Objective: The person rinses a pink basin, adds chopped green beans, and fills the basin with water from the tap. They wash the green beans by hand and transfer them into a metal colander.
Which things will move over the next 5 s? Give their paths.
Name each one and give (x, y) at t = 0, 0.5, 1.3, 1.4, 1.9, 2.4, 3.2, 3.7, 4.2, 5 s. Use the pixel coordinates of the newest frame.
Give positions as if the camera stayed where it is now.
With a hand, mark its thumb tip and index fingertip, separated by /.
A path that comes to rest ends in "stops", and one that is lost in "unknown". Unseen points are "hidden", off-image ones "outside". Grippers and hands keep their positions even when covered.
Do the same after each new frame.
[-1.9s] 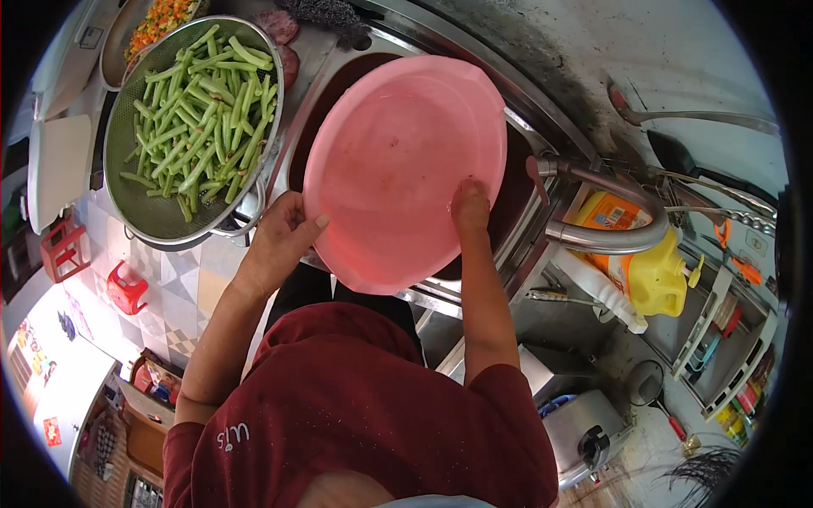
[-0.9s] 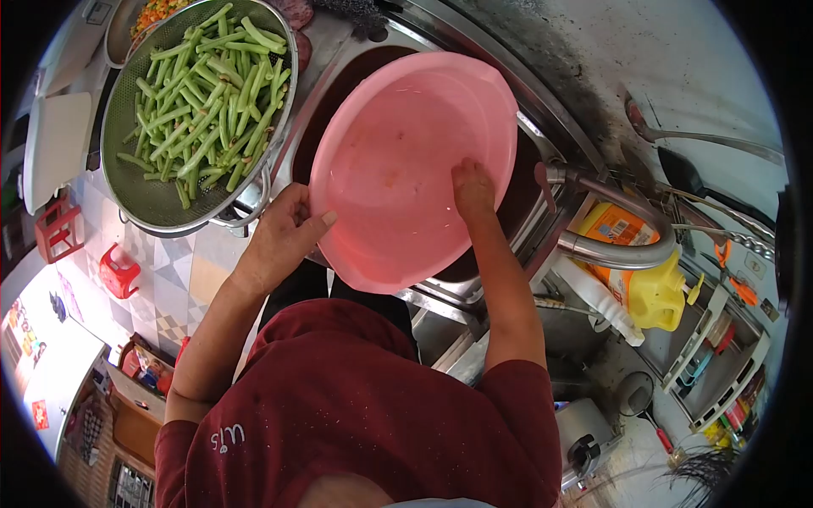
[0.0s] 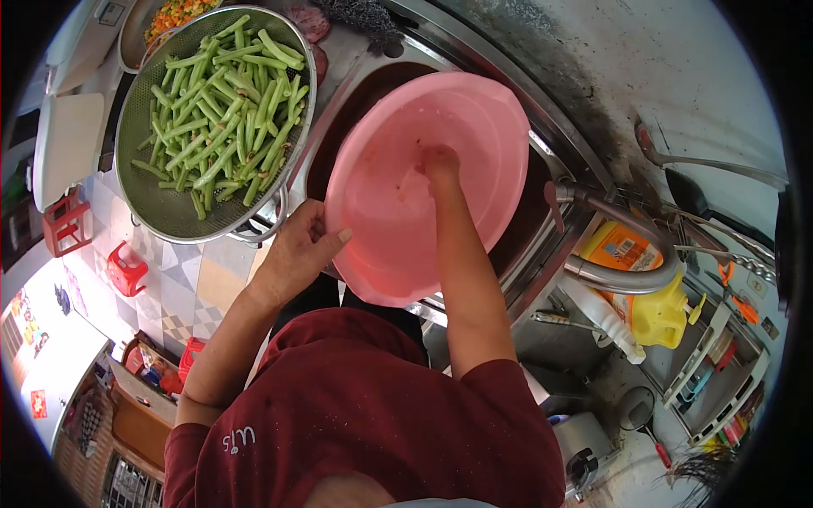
left hand: (346, 233)/(337, 219) (343, 232)/(337, 218) (323, 239)/(320, 202) (335, 232)/(331, 214) (345, 227)/(339, 219) (346, 225)/(339, 216) (338, 231)/(331, 209) (346, 229)/(337, 220) (346, 226)/(337, 212) (352, 230)/(347, 226)
right hand: (424, 148)/(422, 149) (414, 134)/(409, 134) (270, 169)/(256, 149) (354, 164)/(351, 146) (437, 197)/(439, 181) (436, 201)/(434, 194) (310, 183)/(306, 173) (452, 168)/(458, 162) (438, 142)/(444, 139) (379, 189)/(377, 177)

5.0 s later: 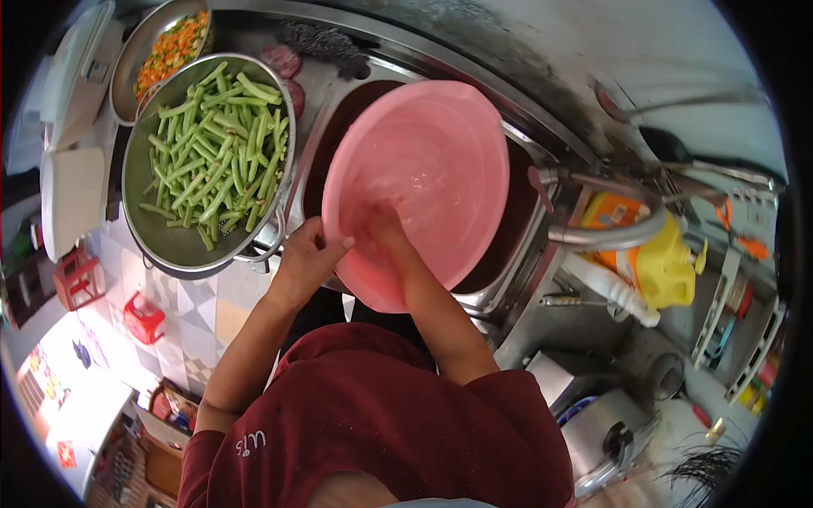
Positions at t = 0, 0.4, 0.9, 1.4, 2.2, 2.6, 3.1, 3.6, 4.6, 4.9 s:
pink plastic basin: (415, 193) (401, 181) (406, 193) (440, 216) (439, 198) (432, 199) (439, 203) stops
metal colander with handles: (208, 164) (208, 164) (208, 164) (208, 164) (208, 164) (208, 164) (202, 162) (396, 195) (427, 184) (431, 189)
chopped green beans: (217, 154) (217, 154) (217, 154) (217, 154) (217, 154) (217, 154) (206, 158) (437, 193) hidden hidden
tap lever handle: (539, 188) (539, 188) hidden hidden hidden hidden hidden hidden hidden (564, 216)
left hand: (347, 240)/(342, 238) (373, 232)/(345, 252) (405, 281)/(379, 302) (446, 341)/(438, 361) (365, 246)/(364, 248) (281, 297)/(270, 272) (141, 231)/(126, 196) (443, 283)/(454, 163) (346, 288)/(353, 237) (318, 353)/(328, 317)
right hand: (371, 203)/(367, 193) (432, 255)/(431, 243) (444, 286)/(446, 279) (440, 287)/(441, 280) (488, 304)/(488, 297) (440, 247)/(464, 221) (266, 210)/(278, 166) (374, 258)/(368, 234) (453, 252)/(469, 236) (538, 219)/(574, 213)

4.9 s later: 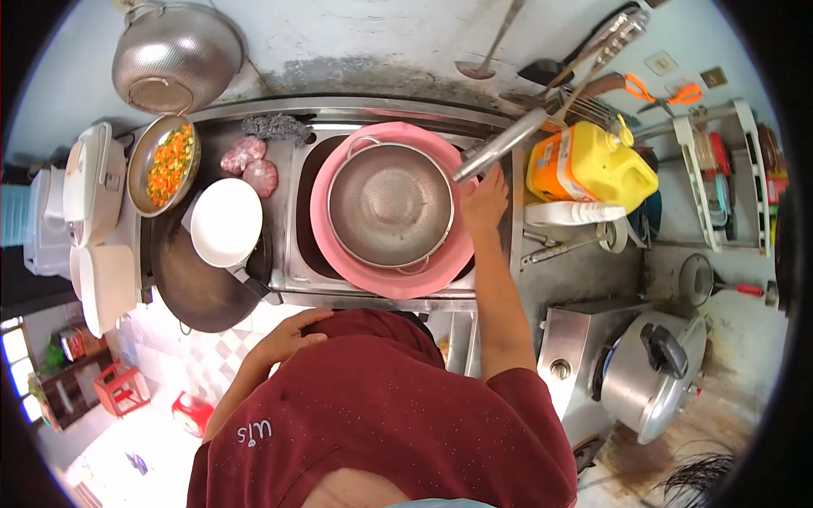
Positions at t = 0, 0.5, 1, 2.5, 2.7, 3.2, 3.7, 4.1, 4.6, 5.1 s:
tap lever handle: (495, 175) (479, 180) hidden hidden hidden hidden hidden hidden hidden hidden
left hand: (326, 339)/(330, 314) (297, 371)/(304, 355) (159, 500)/(185, 493) outside outside outside outside outside unknown
right hand: (473, 186)/(499, 167) (460, 195)/(471, 174) (353, 382)/(363, 365) (438, 433)/(446, 423) (450, 423)/(457, 414) (546, 389)/(560, 386) (551, 380)/(563, 378) (552, 380)/(561, 381) (551, 375)/(560, 382) (563, 370)/(550, 371)

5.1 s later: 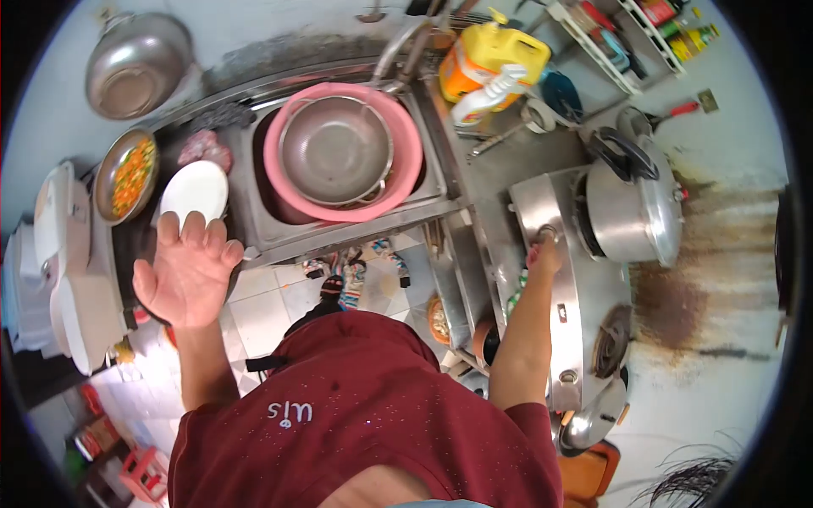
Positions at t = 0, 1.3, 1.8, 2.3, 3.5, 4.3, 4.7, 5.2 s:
metal colander with handles: (335, 150) (335, 150) (335, 150) (335, 150) (350, 141) (329, 116) (348, 127) (364, 102)
left hand: (137, 272)/(167, 243) (291, 355)/(281, 345) (233, 352)/(234, 352) (240, 368)/(241, 368) (295, 371)/(294, 371) (257, 304)/(253, 302) (299, 197)/(295, 193) (377, 103)/(377, 102)
right hand: (550, 234)/(540, 242) (454, 341)/(455, 334) (430, 309)/(431, 305) (404, 213)/(406, 202) (403, 144)/(398, 148) (384, 116)/(384, 92) (395, 141)/(403, 119) (396, 139)/(412, 114)

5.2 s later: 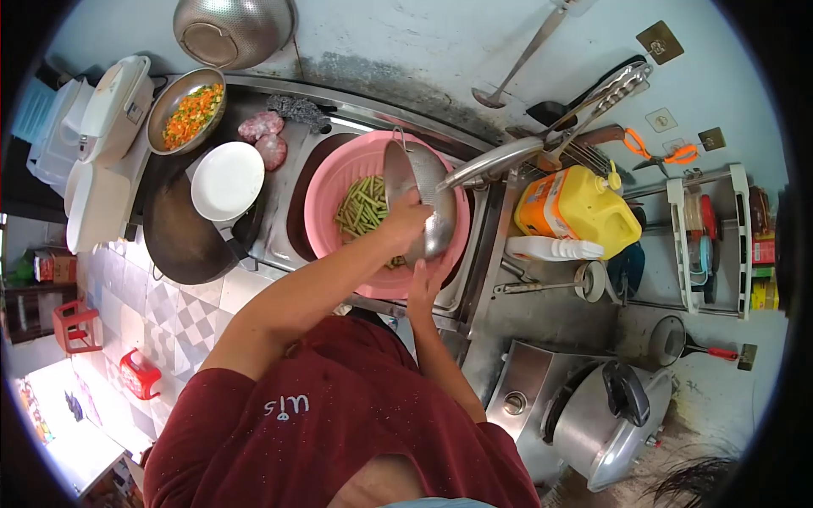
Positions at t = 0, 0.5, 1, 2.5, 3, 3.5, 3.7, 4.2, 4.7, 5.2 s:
metal colander with handles: (420, 201) (379, 212) (375, 198) (391, 182) (413, 185) (356, 188) (335, 167) (216, 181) (159, 223) (156, 221)
white bowl: (227, 182) (227, 182) (227, 182) (235, 179) (257, 170) (263, 173) (232, 182) (185, 219) hidden hidden
left hand: (436, 205)/(438, 201) (352, 181)/(363, 194) (327, 179)/(347, 180) (205, 189)/(210, 188) (230, 170)/(229, 164) (231, 183)/(229, 175) (204, 203)/(208, 198) (179, 230)/(182, 226) (158, 264)/(161, 261) (149, 311)/(156, 310)
right hand: (428, 258)/(461, 239) (423, 172)/(424, 158) (400, 257)/(432, 221) (424, 267)/(463, 253) (430, 275)/(460, 265) (417, 255)/(456, 224) (390, 235)/(424, 201) (245, 233)/(250, 219) (184, 253)/(185, 247) (189, 240)/(183, 247)

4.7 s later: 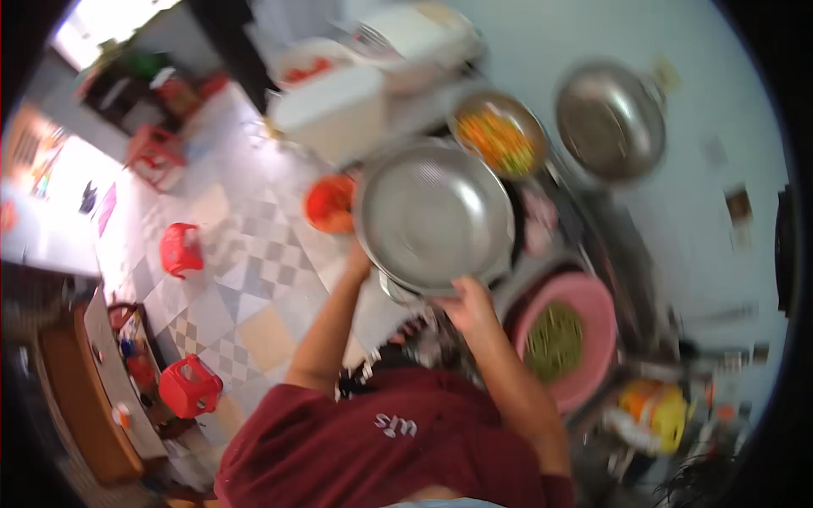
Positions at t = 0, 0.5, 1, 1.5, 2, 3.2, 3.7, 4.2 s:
left hand: (383, 241)/(381, 237) (314, 261)/(317, 263) (327, 184)/(313, 166) (533, 318)/(551, 298) (517, 406)/(533, 401) (530, 349)/(549, 337) (538, 375)/(547, 369) (559, 358)/(574, 338)
right hand: (457, 278)/(450, 266) (468, 270)/(452, 267) (497, 403)/(497, 396) (423, 486)/(434, 483) (386, 490)/(395, 490) (394, 491)/(396, 490) (386, 487)/(387, 487) (393, 486)/(395, 486)

